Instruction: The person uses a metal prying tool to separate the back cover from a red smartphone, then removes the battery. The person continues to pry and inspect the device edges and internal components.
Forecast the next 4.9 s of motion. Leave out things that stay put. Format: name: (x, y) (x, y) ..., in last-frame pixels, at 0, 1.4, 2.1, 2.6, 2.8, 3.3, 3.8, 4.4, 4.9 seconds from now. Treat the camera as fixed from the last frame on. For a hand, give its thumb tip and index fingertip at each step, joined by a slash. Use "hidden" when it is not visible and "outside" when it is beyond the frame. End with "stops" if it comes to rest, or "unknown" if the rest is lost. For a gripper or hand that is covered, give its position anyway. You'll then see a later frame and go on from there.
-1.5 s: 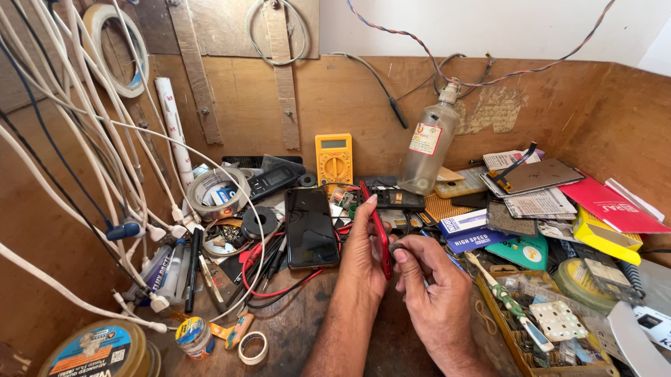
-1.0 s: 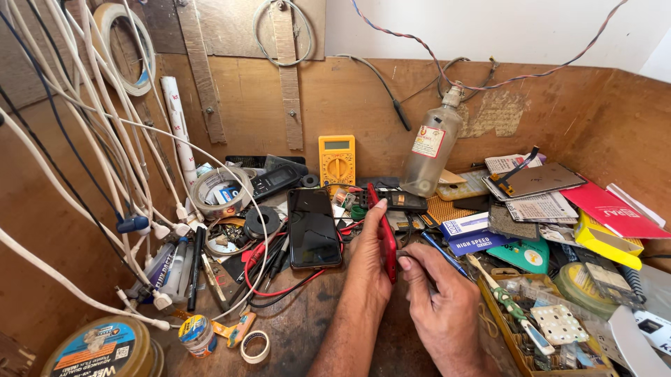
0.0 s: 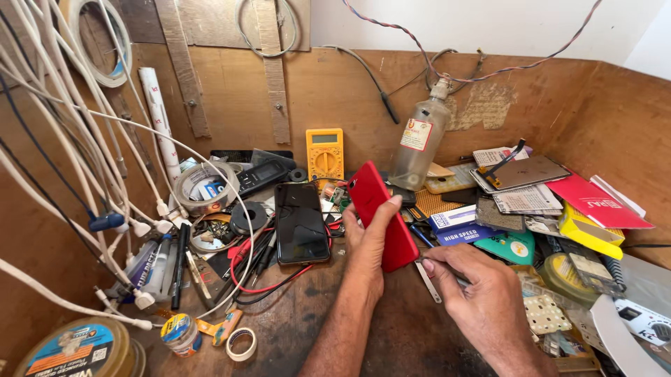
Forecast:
thin metal prying tool: (445, 270) (428, 271) (425, 260) (425, 262) (424, 263) (422, 263) (428, 275) (419, 261) (419, 262)
left hand: (391, 202)/(369, 199) (386, 194)/(375, 187) (385, 203)/(366, 182) (386, 205)/(366, 183) (386, 207)/(367, 183) (383, 207)/(374, 195) (381, 207)/(370, 196) (382, 207)/(377, 196) (388, 209)/(381, 193)
right hand: (428, 265)/(428, 256) (393, 260)/(412, 258) (410, 254)/(406, 244) (408, 255)/(407, 245) (408, 256)/(408, 247) (405, 260)/(403, 253) (410, 259)/(411, 247) (404, 255)/(403, 247) (405, 254)/(403, 245)

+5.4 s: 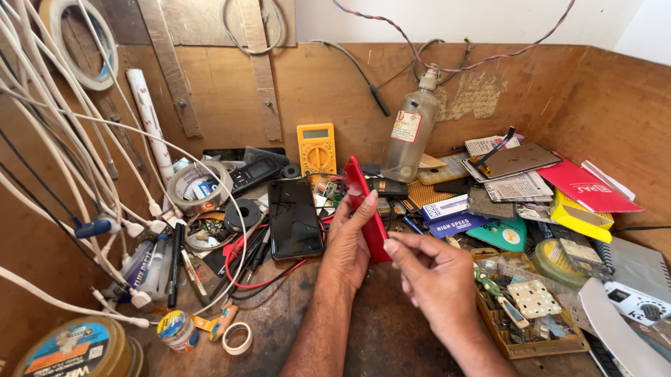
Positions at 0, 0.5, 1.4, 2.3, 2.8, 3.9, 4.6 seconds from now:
thin metal prying tool: (412, 252) (406, 248) (415, 261) (398, 252) (396, 249) (395, 272) (388, 251)
left hand: (371, 196)/(366, 187) (362, 192)/(362, 183) (366, 196)/(365, 187) (354, 191)/(356, 193) (351, 189)/(357, 197) (358, 189)/(366, 202) (355, 189)/(365, 198)

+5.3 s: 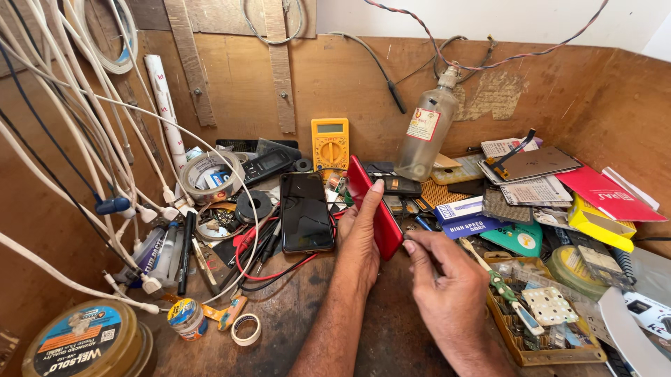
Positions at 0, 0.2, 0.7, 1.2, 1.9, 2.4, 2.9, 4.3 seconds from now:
red smartphone: (374, 207) (375, 205) (393, 210) (395, 210) (373, 207) (388, 205) (363, 204) (368, 203)
thin metal prying tool: (416, 249) (422, 244) (423, 244) (431, 267) (425, 241) (437, 244) (424, 237) (421, 261)
left hand: (376, 185)/(377, 192) (379, 186)/(373, 188) (405, 200)/(392, 187) (404, 200)/(396, 187) (360, 182)/(379, 194) (376, 186)/(384, 183) (387, 189)/(354, 185) (402, 194)/(353, 186)
right hand: (409, 246)/(407, 236) (419, 240)/(418, 230) (419, 239)/(416, 229) (420, 239)/(413, 233) (429, 233)/(423, 232) (428, 238)/(425, 242) (421, 240)/(420, 226) (416, 235)/(411, 237)

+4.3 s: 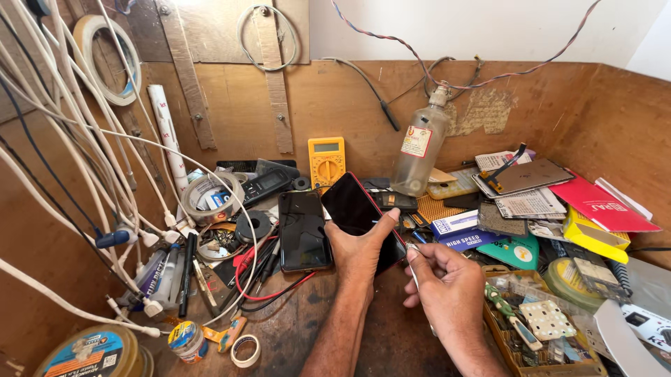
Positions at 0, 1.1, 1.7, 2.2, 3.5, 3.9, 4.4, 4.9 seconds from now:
thin metal prying tool: (416, 279) (409, 292) (411, 297) (413, 300) hidden hidden (419, 310) (415, 307)
left hand: (394, 212)/(348, 205) (370, 203)/(359, 200) (376, 206)/(355, 208) (379, 207)/(357, 202) (363, 202)/(365, 200) (371, 205)/(365, 199) (387, 208)/(366, 194) (389, 214)/(367, 195)

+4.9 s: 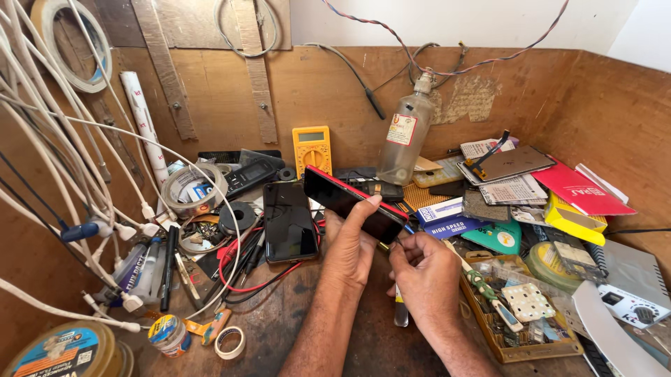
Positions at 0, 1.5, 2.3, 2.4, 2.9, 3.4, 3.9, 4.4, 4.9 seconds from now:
red smartphone: (355, 205) (351, 202) (363, 200) (362, 200) (327, 189) (353, 198) (352, 203) (352, 209) (362, 217)
thin metal prying tool: (401, 293) (398, 258) (402, 277) (402, 277) (412, 280) (415, 273) (413, 238) stops
left hand: (373, 201)/(352, 184) (363, 194)/(356, 183) (374, 187)/(368, 183) (373, 188)/(369, 183) (338, 181)/(340, 171) (372, 198)/(355, 178) (372, 203)/(352, 178) (359, 203)/(353, 188) (373, 214)/(363, 198)
right hand: (391, 245)/(392, 251) (395, 248)/(402, 254) (400, 248)/(408, 254) (399, 249)/(408, 253) (414, 242)/(418, 247) (413, 240)/(416, 245) (409, 240)/(412, 241) stops

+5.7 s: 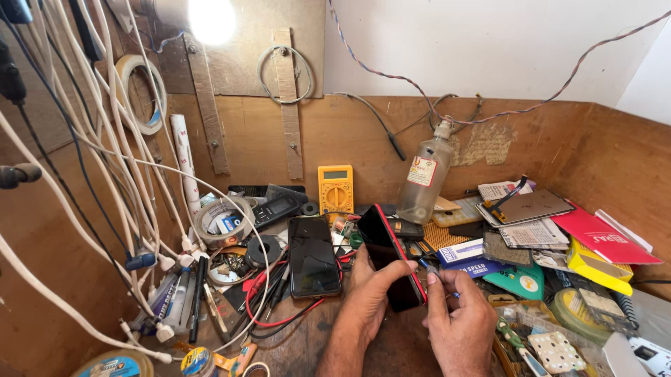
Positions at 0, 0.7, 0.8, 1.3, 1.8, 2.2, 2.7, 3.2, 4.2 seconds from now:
left hand: (410, 264)/(393, 236) (412, 266)/(393, 236) (411, 266)/(391, 235) (412, 264)/(393, 236) (414, 263)/(395, 238) (414, 264)/(397, 240) (414, 262)/(396, 238) (414, 263)/(395, 236) (418, 277)/(380, 228)

